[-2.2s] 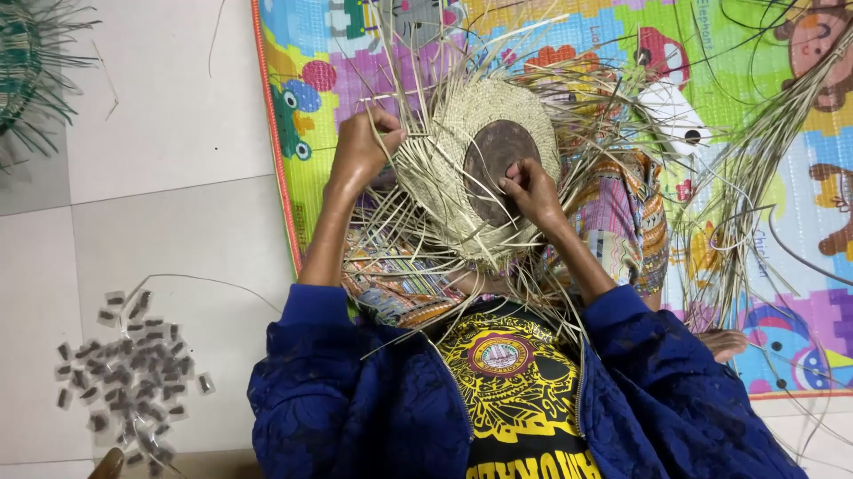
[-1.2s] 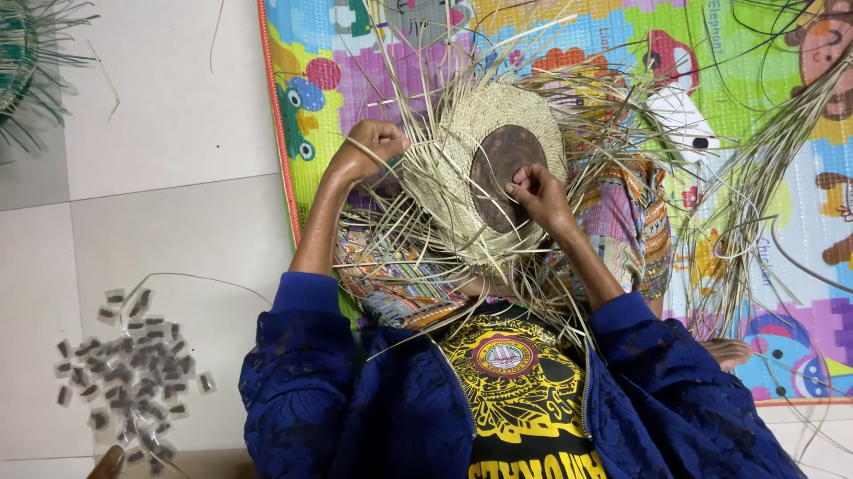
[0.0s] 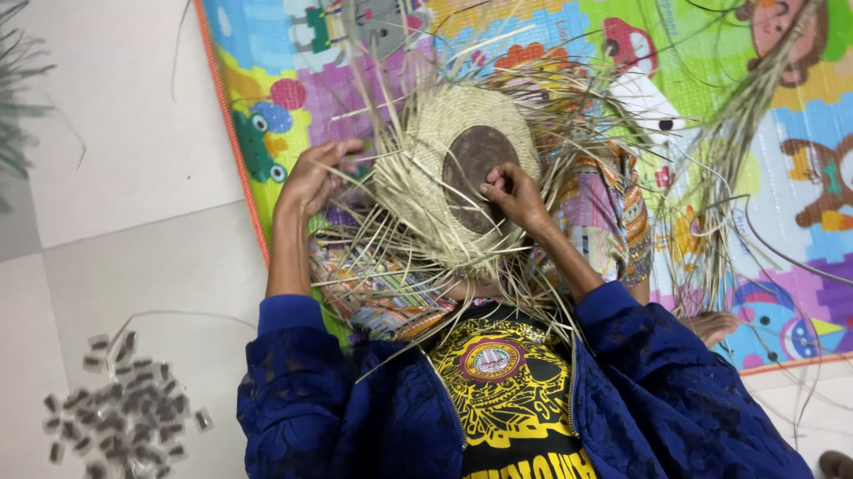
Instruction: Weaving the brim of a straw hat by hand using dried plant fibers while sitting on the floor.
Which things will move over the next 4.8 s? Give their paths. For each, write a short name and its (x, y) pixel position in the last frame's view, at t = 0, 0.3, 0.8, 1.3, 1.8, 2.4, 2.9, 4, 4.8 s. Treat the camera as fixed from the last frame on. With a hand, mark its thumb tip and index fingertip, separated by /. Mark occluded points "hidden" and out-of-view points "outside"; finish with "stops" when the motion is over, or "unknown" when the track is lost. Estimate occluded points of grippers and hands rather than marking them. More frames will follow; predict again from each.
partly woven straw hat on a wooden form: (461, 173) (460, 180) (466, 156) (480, 152) (462, 159) (450, 163) (424, 234) (409, 194) (404, 158)
left hand: (343, 144)/(356, 139) (376, 176)/(379, 171) (376, 159)/(384, 155) (399, 178)/(408, 167) (422, 188)/(424, 177) (237, 206)/(235, 185) (351, 286)/(344, 278) (334, 240)/(336, 237) (327, 212)/(331, 209)
right hand: (481, 191)/(489, 181) (490, 197)/(510, 177) (468, 155)/(512, 145) (477, 164)/(525, 118) (459, 177)/(502, 122) (475, 173)/(495, 144) (405, 270)/(400, 263) (363, 224)/(359, 215) (343, 202)/(335, 198)

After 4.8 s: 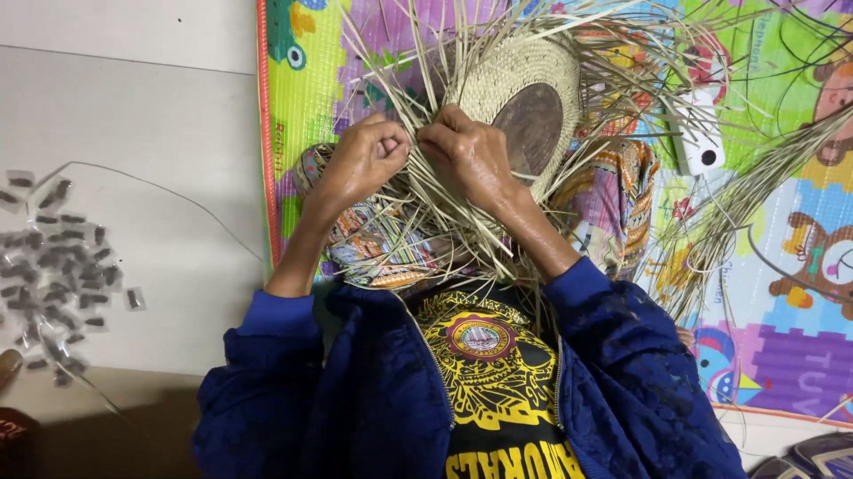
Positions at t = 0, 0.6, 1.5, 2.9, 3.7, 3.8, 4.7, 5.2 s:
partly woven straw hat on a wooden form: (512, 120) (522, 127) (528, 128) stops
left hand: (402, 149)/(406, 147) (414, 151)/(417, 146) (426, 155)/(423, 144) (425, 159)/(420, 149) (430, 161)/(422, 153) (426, 161)/(422, 152) (427, 153)/(425, 140) (428, 151)/(426, 126)
right hand: (426, 145)/(421, 138) (431, 149)/(430, 142) (449, 176)/(445, 169) (450, 172)/(450, 148) (428, 151)/(431, 146) (424, 154)/(426, 140) (434, 165)/(433, 169) (416, 125)/(419, 125)

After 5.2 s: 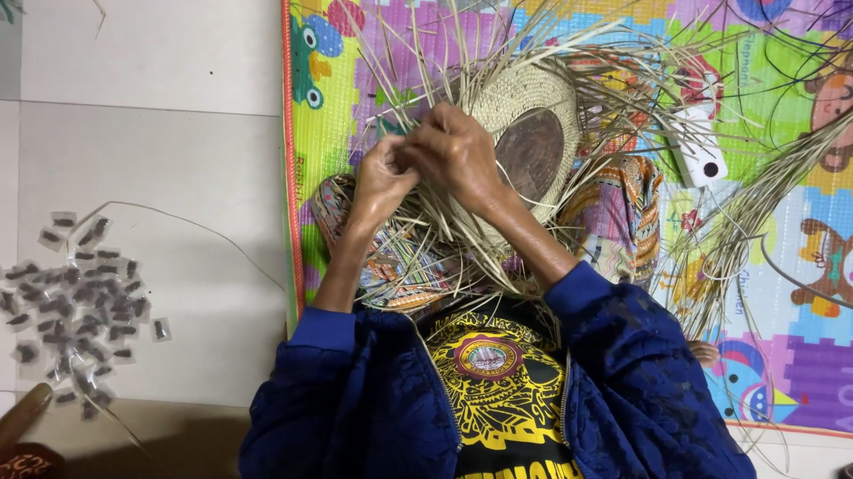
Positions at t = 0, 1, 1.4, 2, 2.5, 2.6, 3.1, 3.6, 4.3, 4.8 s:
left hand: (421, 169)/(418, 146) (422, 168)/(420, 159) (425, 166)/(423, 161) (419, 166)/(420, 167) (425, 166)/(426, 166) (422, 170)/(426, 168) (415, 159)/(415, 161) (422, 158)/(417, 158) (422, 166)/(421, 160) (423, 167)/(424, 172)
right hand: (408, 145)/(410, 144) (421, 154)/(421, 146) (421, 157)/(425, 151) (435, 193)/(433, 183) (430, 160)/(433, 153) (426, 160)/(422, 156) (441, 158)/(439, 155) (448, 181)/(446, 163) (425, 159)/(429, 154) (433, 175)/(438, 174)

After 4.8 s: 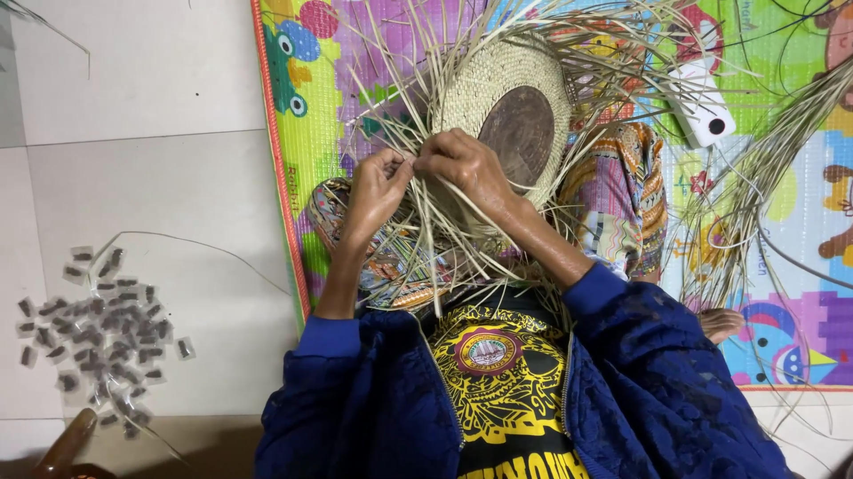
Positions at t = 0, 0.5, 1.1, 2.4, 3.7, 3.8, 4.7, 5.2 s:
left hand: (409, 165)/(412, 170) (403, 161)/(408, 161) (408, 158)/(412, 156) (413, 154)/(415, 157) (415, 154)/(411, 148) (416, 156)/(411, 149) (419, 157)/(410, 168) (415, 151)/(405, 171)
right hand: (420, 171)/(425, 170) (413, 156)/(413, 143) (424, 167)/(425, 164) (428, 179)/(430, 177) (450, 194)/(443, 191) (448, 177)/(441, 173) (417, 158)/(414, 144) (433, 176)/(434, 173)

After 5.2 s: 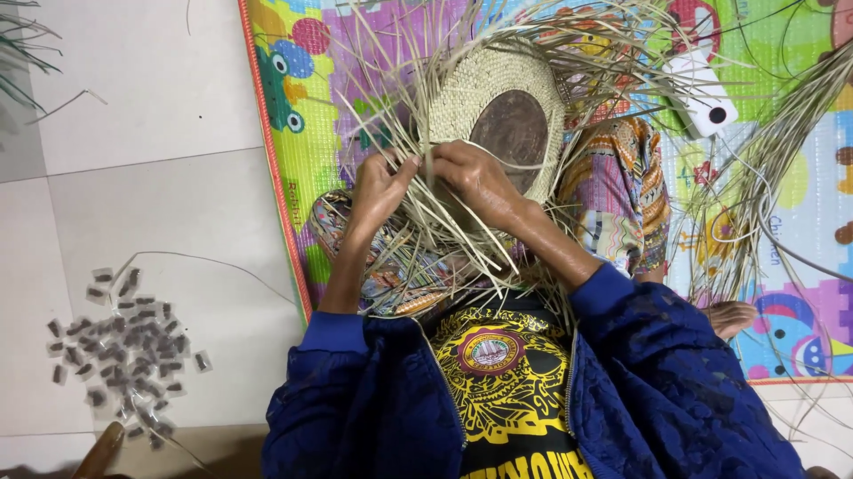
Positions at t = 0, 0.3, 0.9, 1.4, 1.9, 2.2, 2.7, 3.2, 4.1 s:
left hand: (413, 157)/(405, 176) (422, 161)/(416, 181) (405, 161)/(402, 153) (406, 152)/(394, 183) (397, 158)/(394, 159) (403, 175)/(402, 183) (407, 182)/(408, 181) (413, 175)/(408, 181) (412, 170)/(408, 198)
right hand: (433, 180)/(433, 177) (396, 131)/(403, 133) (420, 170)/(421, 163) (420, 199)/(405, 207) (430, 224)/(419, 219) (425, 221)/(414, 216) (405, 173)/(403, 168) (405, 166)/(408, 157) (417, 208)/(422, 195)

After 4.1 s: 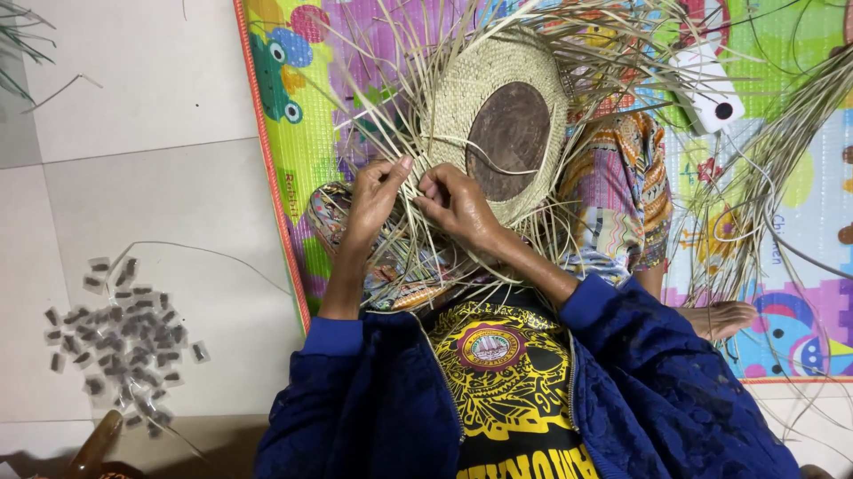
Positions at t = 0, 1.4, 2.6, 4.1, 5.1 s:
left hand: (413, 163)/(409, 192) (420, 153)/(405, 134) (383, 173)/(385, 169) (399, 166)/(392, 156) (400, 161)/(391, 148)
right hand: (418, 202)/(423, 189) (369, 248)/(369, 231) (412, 164)/(405, 156) (407, 160)/(408, 160) (413, 181)/(411, 177)

